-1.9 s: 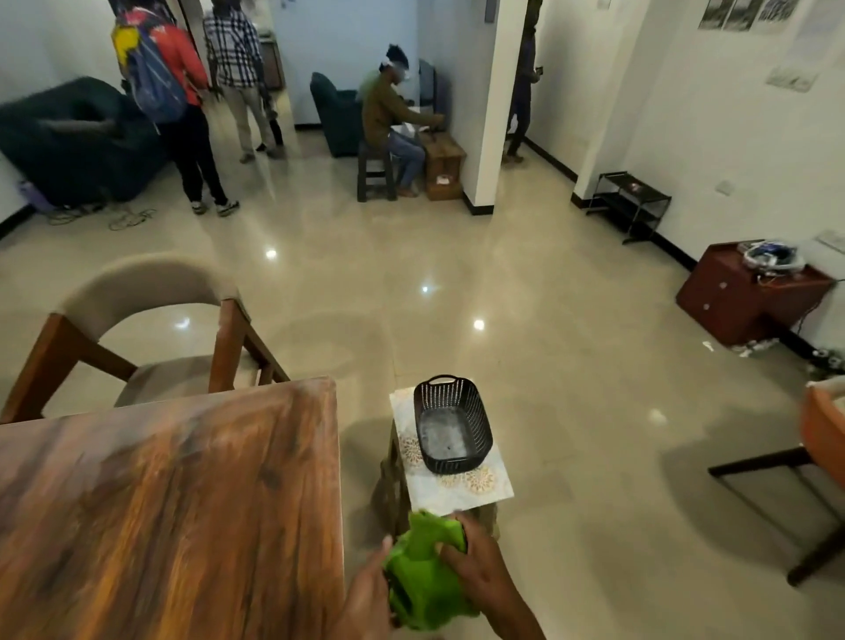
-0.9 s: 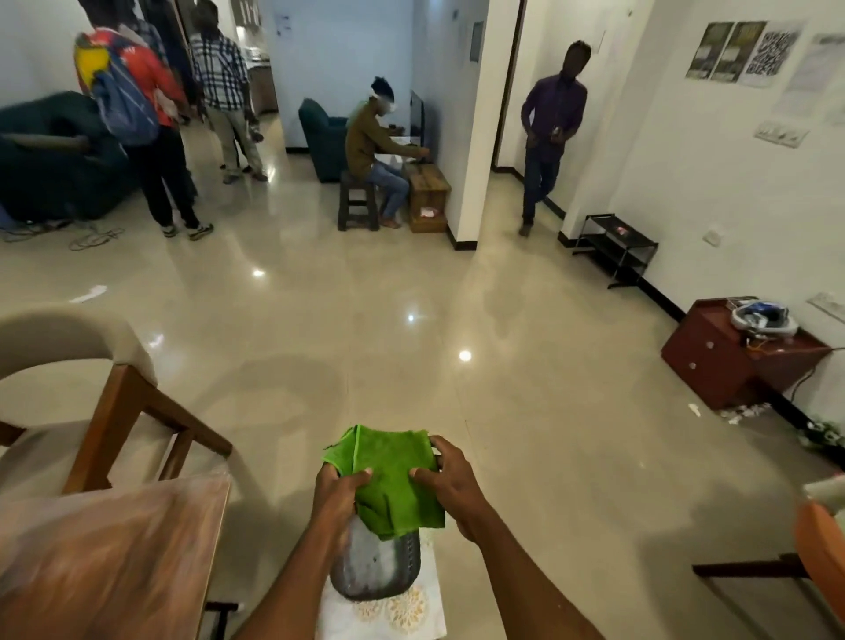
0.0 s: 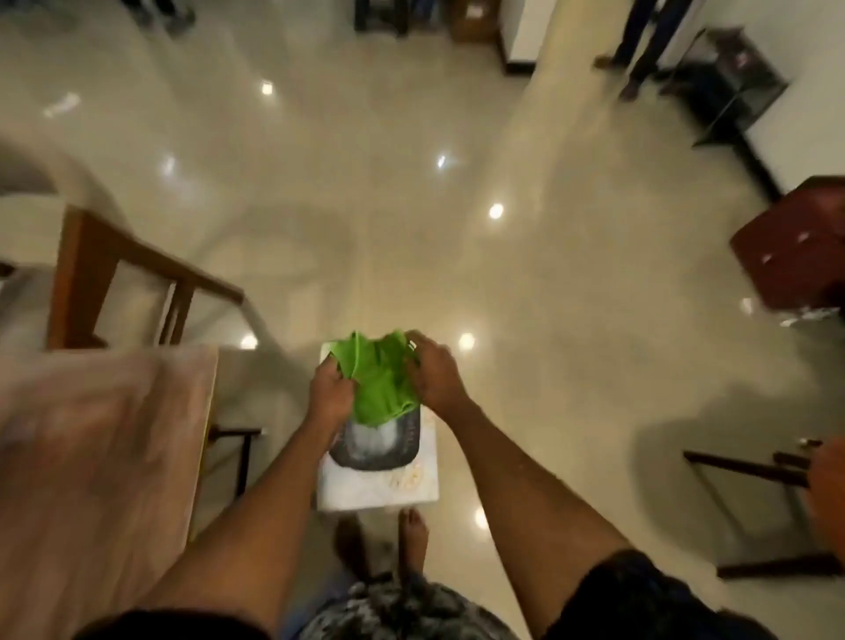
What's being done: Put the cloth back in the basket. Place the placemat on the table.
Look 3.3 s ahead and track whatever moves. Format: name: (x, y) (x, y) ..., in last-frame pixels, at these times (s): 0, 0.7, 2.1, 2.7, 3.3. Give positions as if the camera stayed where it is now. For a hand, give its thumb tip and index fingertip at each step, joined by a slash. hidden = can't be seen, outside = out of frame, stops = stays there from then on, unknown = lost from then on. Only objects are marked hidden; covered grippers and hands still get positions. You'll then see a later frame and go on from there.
green cloth: (376, 376) (378, 404) (372, 410) (409, 406) (447, 440)
black plastic basket: (376, 429) (376, 429) (358, 424) (411, 413) (456, 437)
white floral placemat: (379, 455) (379, 455) (379, 455) (379, 455) (375, 414)
left hand: (360, 386)/(360, 364) (359, 405)/(362, 386) (332, 439)/(327, 424) (351, 421)/(353, 421) (345, 470)/(319, 468)
right hand: (408, 358)/(408, 343) (397, 397)/(395, 386) (420, 423)/(424, 408) (463, 433)/(463, 433) (502, 472)/(502, 479)

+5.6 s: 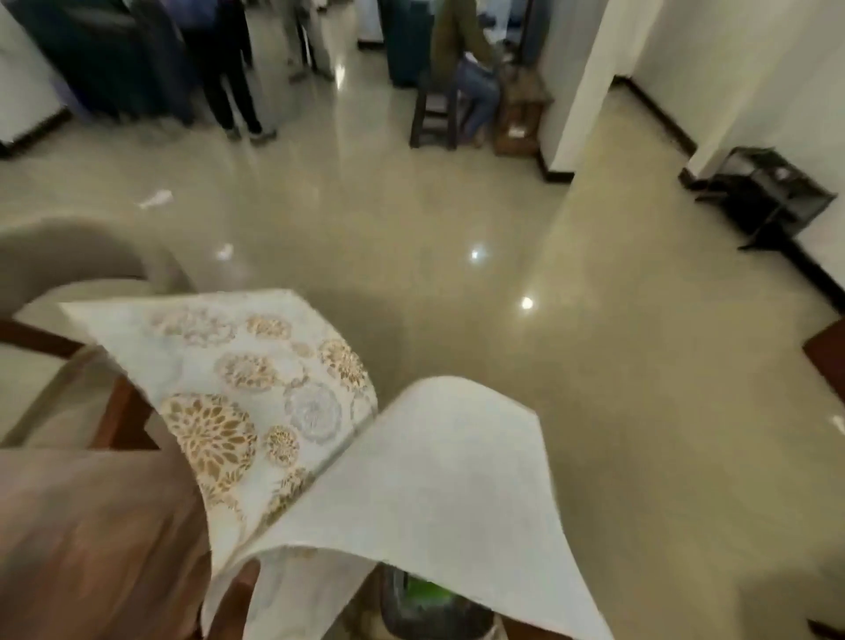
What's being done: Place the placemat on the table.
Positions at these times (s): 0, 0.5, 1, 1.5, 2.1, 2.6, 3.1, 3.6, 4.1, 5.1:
white floral placemat: hidden (333, 504) (193, 556) outside outside outside outside outside outside outside

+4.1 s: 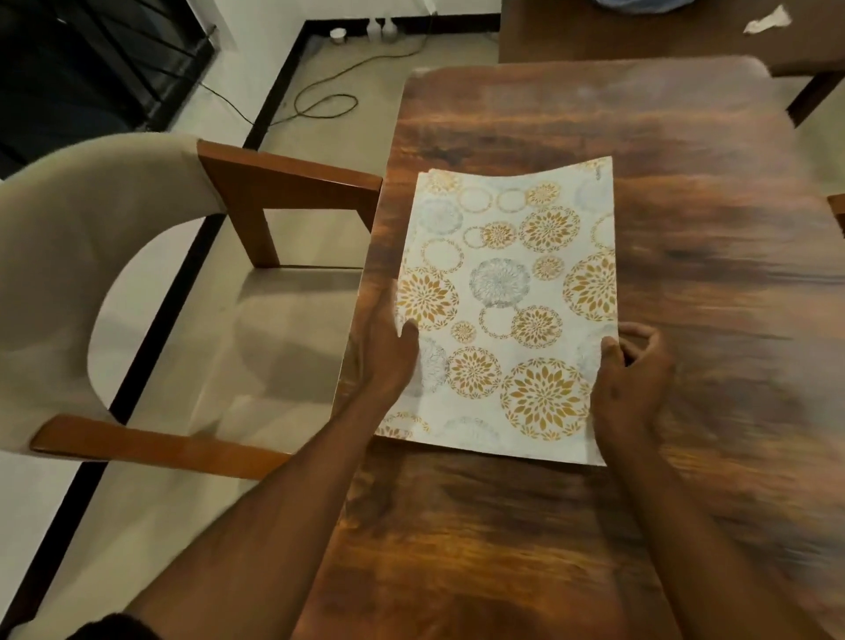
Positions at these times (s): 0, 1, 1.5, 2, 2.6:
white floral placemat: (499, 303) (513, 297) (777, 312) (749, 323) (735, 317)
left hand: (407, 320)/(394, 284) (437, 314)/(400, 282) (613, 284)/(627, 241) (623, 327)/(630, 299) (594, 319)/(577, 270)
right hand: (614, 335)/(624, 326) (629, 333)/(636, 322) outside outside (844, 347)/outside

